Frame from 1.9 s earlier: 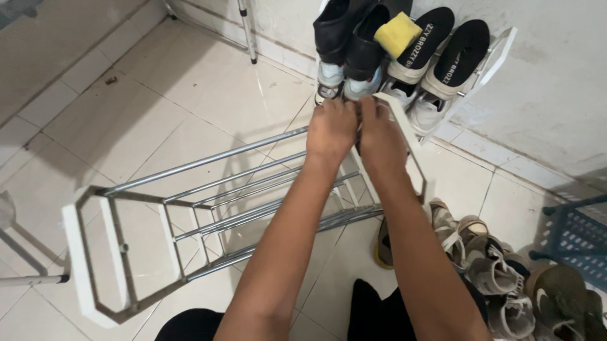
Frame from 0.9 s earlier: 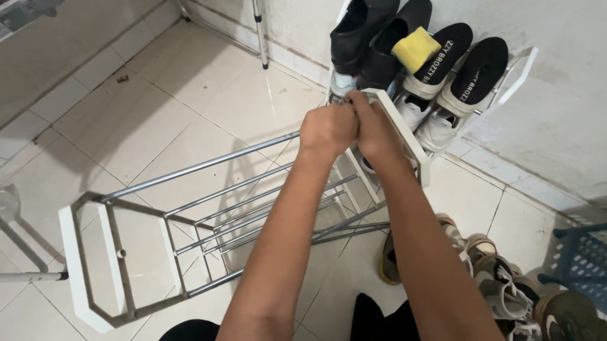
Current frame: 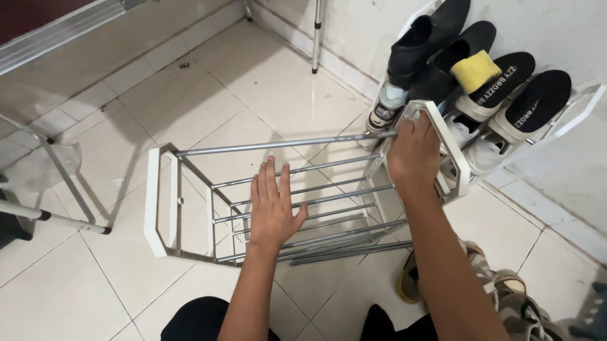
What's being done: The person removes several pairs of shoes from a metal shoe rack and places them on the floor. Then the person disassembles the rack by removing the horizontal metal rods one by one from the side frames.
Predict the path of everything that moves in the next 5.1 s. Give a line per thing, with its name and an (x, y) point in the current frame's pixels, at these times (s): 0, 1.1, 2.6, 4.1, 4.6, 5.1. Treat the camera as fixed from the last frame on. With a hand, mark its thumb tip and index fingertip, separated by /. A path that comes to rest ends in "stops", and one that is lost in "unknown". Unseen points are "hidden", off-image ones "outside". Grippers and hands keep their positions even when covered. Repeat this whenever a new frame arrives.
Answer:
white-framed metal shoe rack: (303, 194) (295, 203) (282, 178) (282, 178) (282, 178) (278, 176)
gray metal rod: (287, 143) (299, 169) (350, 236) (348, 246) (343, 247) (343, 247)
gray metal rod: (318, 240) (318, 240) (318, 240) (318, 240) (318, 240) (301, 200)
left hand: (303, 202)/(284, 162) (196, 197)/(171, 169) (288, 247)/(294, 237) (301, 258)/(305, 248) (267, 248)/(260, 244) (214, 222)/(202, 211)
right hand: (400, 134)/(405, 124) (387, 206)/(391, 207) (414, 236)/(419, 230) (350, 249)/(348, 245) (308, 214)/(305, 199) (284, 213)/(285, 201)

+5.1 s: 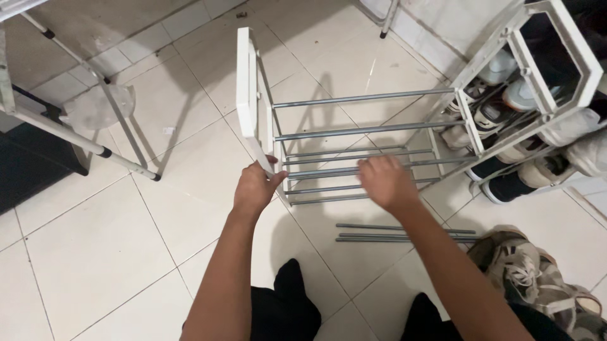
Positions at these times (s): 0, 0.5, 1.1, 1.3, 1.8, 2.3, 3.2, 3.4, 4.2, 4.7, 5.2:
gray metal rod: (377, 168) (365, 158) (360, 150) (359, 150) (358, 151) (358, 149) (349, 153) (344, 153) (408, 157) (402, 158) (394, 158)
left hand: (286, 176)/(272, 163) (283, 178)/(263, 157) (286, 178)/(269, 161) (286, 177)/(268, 159) (284, 180)/(265, 162) (277, 181)/(266, 163) (276, 179)/(265, 162) (276, 176)/(261, 158) (423, 180)/(428, 165) (462, 168)/(452, 163) (454, 170)/(445, 167)
right hand: (359, 178)/(361, 166) (287, 180)/(286, 166) (282, 174)/(291, 176) (287, 176)/(290, 172) (283, 176)/(298, 173) (280, 178)/(296, 175) (276, 182)/(292, 169) (310, 182)/(319, 159) (486, 163)/(489, 145) (475, 173)/(476, 161) (465, 162)/(478, 162)

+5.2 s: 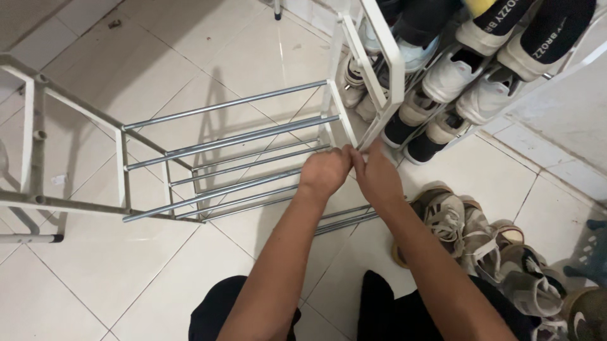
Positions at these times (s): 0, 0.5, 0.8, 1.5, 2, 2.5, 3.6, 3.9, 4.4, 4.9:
white-framed metal shoe rack: (237, 147) (232, 153) (231, 153) (228, 154) (226, 157) (221, 159) (228, 163) stops
gray metal rod: (243, 185) (237, 192) (238, 190) (234, 198) (234, 196) (228, 203) (237, 200) (233, 199) (235, 204) (239, 201)
left hand: (349, 159)/(341, 157) (350, 157)/(341, 168) (348, 156)/(337, 154) (345, 156)/(333, 167) (344, 164)/(330, 159) (342, 171)/(332, 170) (345, 159)/(325, 157) (338, 157)/(326, 163) (334, 164)/(327, 168) (338, 157)/(331, 163)
right hand: (351, 151)/(366, 147) (349, 155)/(363, 154) (346, 153)/(359, 152) (344, 155)/(355, 152) (345, 154)/(351, 147) (339, 158)/(349, 153) (344, 154)/(351, 146) (341, 154)/(351, 148) (340, 154)/(348, 145) (341, 149)/(350, 142)

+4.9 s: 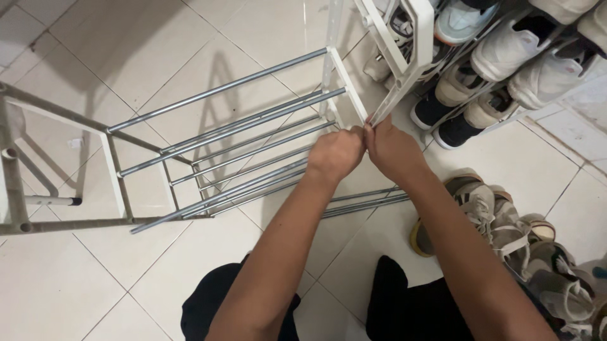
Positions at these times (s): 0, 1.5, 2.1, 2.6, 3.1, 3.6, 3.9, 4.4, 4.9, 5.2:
white-framed metal shoe rack: (237, 138) (240, 132) (240, 132) (240, 132) (240, 132) (240, 132) (259, 138) (267, 146) (267, 152) (271, 154)
gray metal rod: (250, 181) (406, 191) (362, 187) (355, 188) (347, 200) (347, 200) (347, 200) (347, 200) hidden hidden
gray metal rod: (232, 133) (232, 133) (232, 133) (232, 133) (232, 133) (232, 133) (251, 136) (256, 144) (259, 153) (266, 150)
left hand: (362, 136)/(353, 142) (325, 206)/(316, 196) (300, 208)/(304, 202) (306, 206)/(306, 202) (294, 195)/(292, 186) (170, 178)/(139, 149) (172, 184)/(128, 162) (174, 185)/(148, 177) (171, 183)/(149, 179) (170, 182)/(151, 176)
right hand: (366, 127)/(377, 119) (413, 193)/(405, 181) (367, 192)/(365, 187) (365, 198)/(360, 187) (339, 176)/(336, 169) (215, 153)/(199, 135) (207, 166)/(193, 151) (188, 164)/(210, 160) (174, 176)/(161, 163) (172, 170)/(178, 170)

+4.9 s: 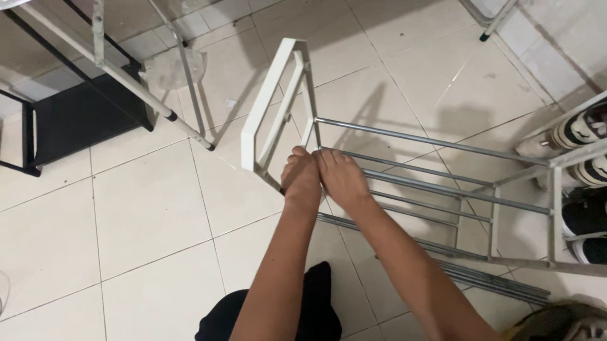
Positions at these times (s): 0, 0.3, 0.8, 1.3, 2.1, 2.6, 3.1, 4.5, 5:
white-framed metal shoe rack: (422, 188) (423, 191) (421, 193) (425, 195) (422, 192) (421, 192) (424, 193) (413, 201) (420, 182)
gray metal rod: (432, 189) (434, 188) (433, 190) (436, 192) (437, 188) (435, 193) (440, 191) (404, 189) (417, 172)
left hand: (310, 172)/(297, 161) (310, 171)/(300, 159) (314, 174)/(303, 156) (312, 175)/(302, 155) (313, 170)/(302, 152) (312, 167)/(303, 152) (311, 163)/(305, 154) (302, 142)/(297, 146) (319, 167)/(305, 146)
right hand: (324, 169)/(320, 154) (323, 163)/(324, 164) (321, 164)/(316, 155) (306, 155)/(309, 161) (327, 164)/(325, 159) (322, 164)/(318, 152) (319, 159)/(319, 163) (501, 251)/(532, 229) (511, 201)/(542, 192)

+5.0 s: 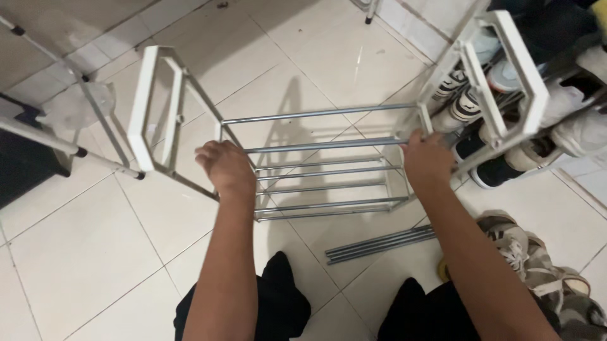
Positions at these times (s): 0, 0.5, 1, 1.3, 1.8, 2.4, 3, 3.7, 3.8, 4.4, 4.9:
white-framed metal shoe rack: (327, 152) (302, 166) (303, 168) (300, 170) (302, 168) (296, 171) (297, 179) (298, 167) (302, 162) (298, 171) (300, 171)
gray metal rod: (327, 145) (295, 162) (302, 162) (299, 166) (301, 163) (293, 168) (295, 178) (297, 165) (300, 156) (296, 173) (298, 172)
left hand: (236, 163)/(216, 147) (384, 150)/(382, 139) (395, 148)/(398, 125) (388, 140)/(390, 137) (398, 152)/(403, 126) (387, 139)/(385, 138) (403, 137)/(385, 141) (397, 144)/(400, 130) (394, 145)/(402, 127) (389, 141)/(393, 139) (388, 139)/(389, 139)
right hand: (402, 147)/(422, 133) (397, 147)/(412, 121) (415, 151)/(428, 140) (413, 152)/(426, 142) (414, 146)/(427, 140) (412, 149)/(423, 139) (406, 144)/(418, 141) (410, 150)/(420, 145) (410, 151)/(421, 146) (413, 149)/(421, 142) (414, 148)/(422, 142)

